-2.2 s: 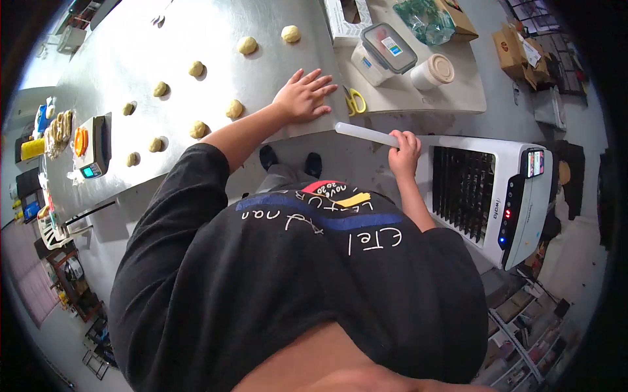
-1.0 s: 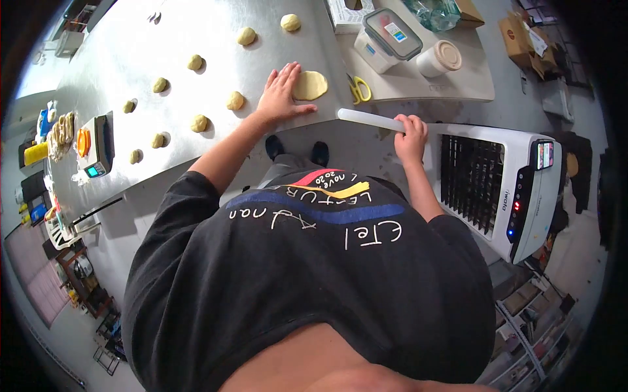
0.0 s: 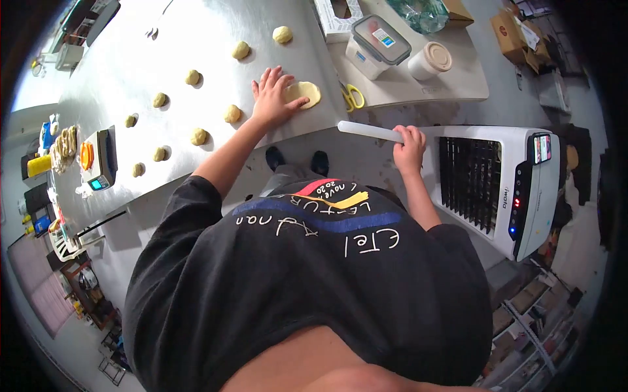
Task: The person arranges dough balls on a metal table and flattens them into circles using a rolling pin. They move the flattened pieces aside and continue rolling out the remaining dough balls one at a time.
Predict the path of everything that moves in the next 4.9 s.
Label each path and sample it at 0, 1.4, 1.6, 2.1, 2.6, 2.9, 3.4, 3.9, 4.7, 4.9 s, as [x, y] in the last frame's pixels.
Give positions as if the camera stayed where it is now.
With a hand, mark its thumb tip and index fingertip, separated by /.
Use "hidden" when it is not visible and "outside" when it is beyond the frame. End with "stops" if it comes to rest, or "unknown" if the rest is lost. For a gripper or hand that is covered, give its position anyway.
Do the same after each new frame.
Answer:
white rolling pin: [381, 133] [352, 83] [303, 90] [294, 93] [295, 94] [302, 104] [294, 80] [294, 100] [304, 102] [313, 100]
left hand: [308, 103]/[290, 76] [290, 67]/[295, 55] [260, 80]/[261, 71] [270, 86]/[261, 74] [278, 92]/[266, 74] [286, 120]/[281, 100] [273, 70]/[259, 55] [277, 115]/[270, 94] [307, 71]/[308, 53] [325, 65]/[327, 43]
right hand: [401, 143]/[396, 131] [381, 109]/[378, 92] [347, 96]/[334, 85] [316, 85]/[321, 76] [318, 83]/[316, 59] [333, 106]/[320, 90] [313, 59]/[317, 44] [322, 99]/[315, 76] [311, 129]/[330, 112] [319, 127]/[340, 111]

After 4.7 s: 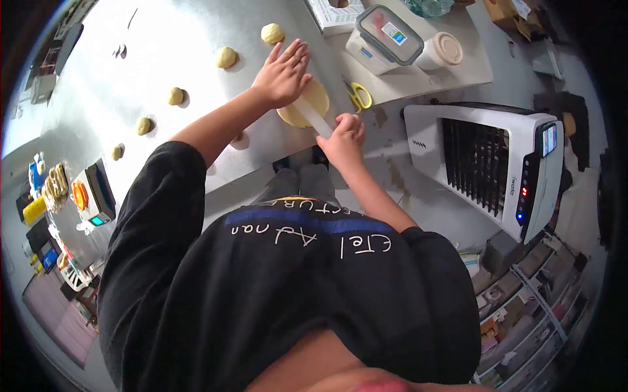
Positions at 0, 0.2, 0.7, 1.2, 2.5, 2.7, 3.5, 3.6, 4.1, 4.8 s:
white rolling pin: [311, 115] [320, 111] [328, 100] [295, 99] [317, 113] [334, 107] [308, 105] [299, 96] [289, 71] [256, 64]
left hand: [307, 76]/[305, 53] [327, 66]/[327, 40] [296, 58]/[287, 37] [262, 84]/[242, 69] [315, 77]/[312, 51] [338, 60]/[337, 32] [279, 124]/[264, 111] [269, 108]/[250, 96] [252, 72]/[226, 58] [309, 109]/[293, 80]
right hand: [319, 139]/[338, 119] [327, 134]/[349, 116] [352, 113]/[344, 96] [319, 72]/[323, 64] [327, 139]/[345, 118] [341, 133]/[360, 114] [329, 91]/[325, 80] [318, 74]/[318, 64] [305, 22]/[296, 16] [300, 50]/[286, 37]

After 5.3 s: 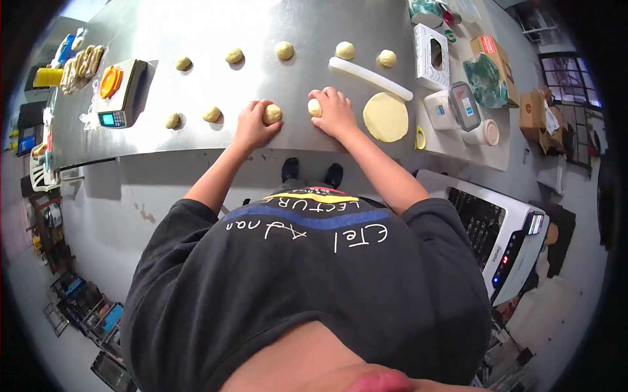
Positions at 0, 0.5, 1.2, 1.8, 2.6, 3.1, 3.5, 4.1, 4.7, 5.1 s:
white rolling pin: [372, 77] [372, 77] [372, 77] [372, 77] [372, 77] [366, 73] [321, 120] [321, 106] [321, 122] [326, 113]
pale yellow dough piece: [317, 107] [324, 114] [330, 115] hidden hidden [325, 115] stops
pale yellow dough ball: [272, 114] [254, 109] [257, 110] [257, 110] [257, 110] [252, 110] [247, 109] stops
left hand: [277, 124]/[269, 103] [274, 122]/[263, 93] [335, 128]/[326, 89] [349, 117]/[350, 90] [349, 114]/[344, 85] [253, 120]/[256, 100] [294, 120]/[294, 95] [306, 86]/[297, 66] [302, 124]/[304, 105] [292, 112]/[291, 91]
right hand: [316, 118]/[314, 98] [319, 126]/[325, 102] [404, 125]/[410, 100] [328, 103]/[321, 86] [336, 92]/[334, 81] [398, 89]/[390, 79] [347, 126]/[337, 118] [343, 92]/[349, 83] [339, 124]/[344, 102] [363, 127]/[355, 114]

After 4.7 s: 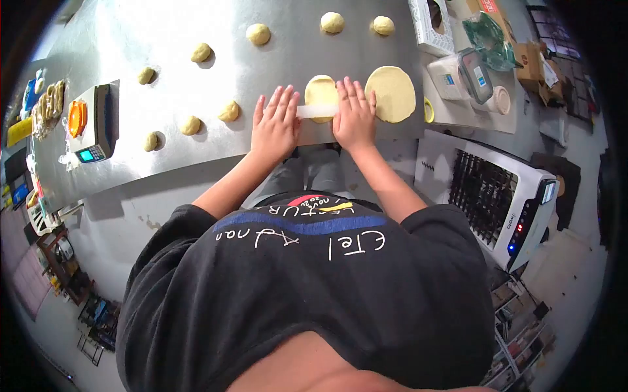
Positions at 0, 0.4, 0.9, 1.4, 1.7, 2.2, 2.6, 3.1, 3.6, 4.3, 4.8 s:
white rolling pin: [317, 111] [323, 103] [344, 45] [351, 46] stops
left hand: [296, 119]/[295, 95] [282, 110]/[276, 86] [324, 90]/[322, 75] [311, 99]/[306, 94] [314, 103]/[306, 100] [308, 109]/[294, 105] [304, 107]/[295, 103] [304, 103]/[299, 99] [305, 100]/[300, 96] [295, 103]/[298, 99] [296, 114]/[300, 104]
right hand: [339, 111]/[341, 84] [368, 112]/[357, 99] [382, 57]/[369, 40] [406, 70]/[405, 45] [408, 77]/[407, 52] [360, 99]/[353, 82] [316, 96]/[314, 92] [314, 97]/[311, 95] [327, 88]/[316, 76] [350, 101]/[346, 77] [334, 92]/[318, 67]

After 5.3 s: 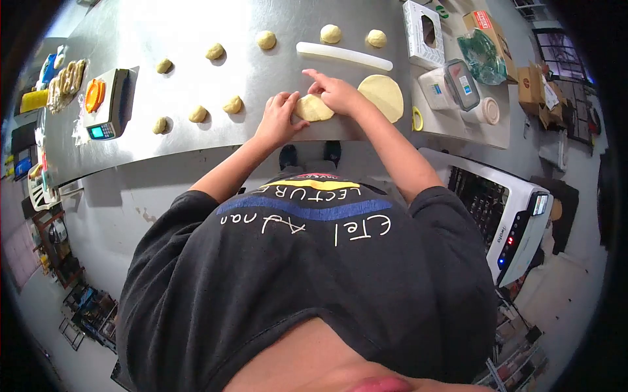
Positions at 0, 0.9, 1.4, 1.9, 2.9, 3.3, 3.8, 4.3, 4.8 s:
white rolling pin: [345, 55] [345, 55] [343, 55] [314, 102] [308, 112] [309, 123] [359, 139] [387, 134] [411, 116]
left hand: [303, 123]/[300, 95] [340, 105]/[329, 74] [333, 96]/[329, 71] [281, 101]/[278, 83] [285, 111]/[281, 92] [283, 131]/[286, 112] [295, 92]/[292, 91] [298, 91]/[299, 88] [303, 95]/[301, 92]
right hand: [319, 92]/[301, 74] [347, 99]/[352, 68] [377, 64]/[367, 51] [349, 107]/[338, 95] [331, 107]/[336, 81] [339, 127]/[332, 111] [391, 149]/[385, 138] [417, 144]/[411, 131] [439, 124]/[436, 113]

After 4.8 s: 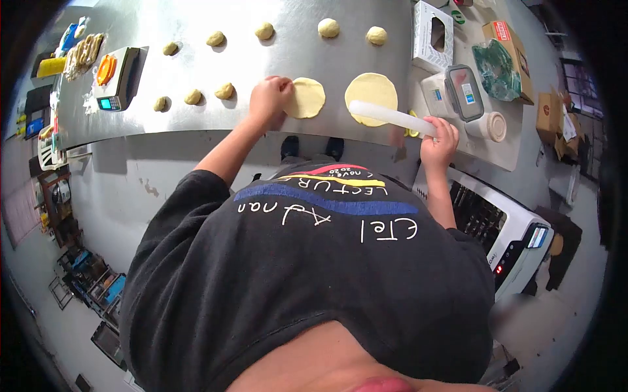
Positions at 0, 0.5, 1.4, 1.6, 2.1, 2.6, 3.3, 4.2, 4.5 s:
white rolling pin: [398, 119] [400, 113] [397, 112] [397, 113] [398, 115] [394, 114] [394, 114] [387, 98] [333, 82]
left hand: [290, 87]/[290, 84] [305, 106]/[285, 81] [309, 122]/[285, 84] [307, 122]/[283, 83] [305, 114]/[278, 78] [293, 87]/[289, 83] [296, 95]/[294, 84] [330, 94]/[304, 64] [245, 73]/[247, 64]
right hand: [431, 131]/[427, 118] [433, 122]/[429, 111] [430, 121]/[424, 109] [431, 121]/[425, 109] [433, 124]/[427, 112] [428, 121]/[421, 110] [426, 121]/[420, 110] [423, 107]/[414, 94] [373, 86]/[361, 75]

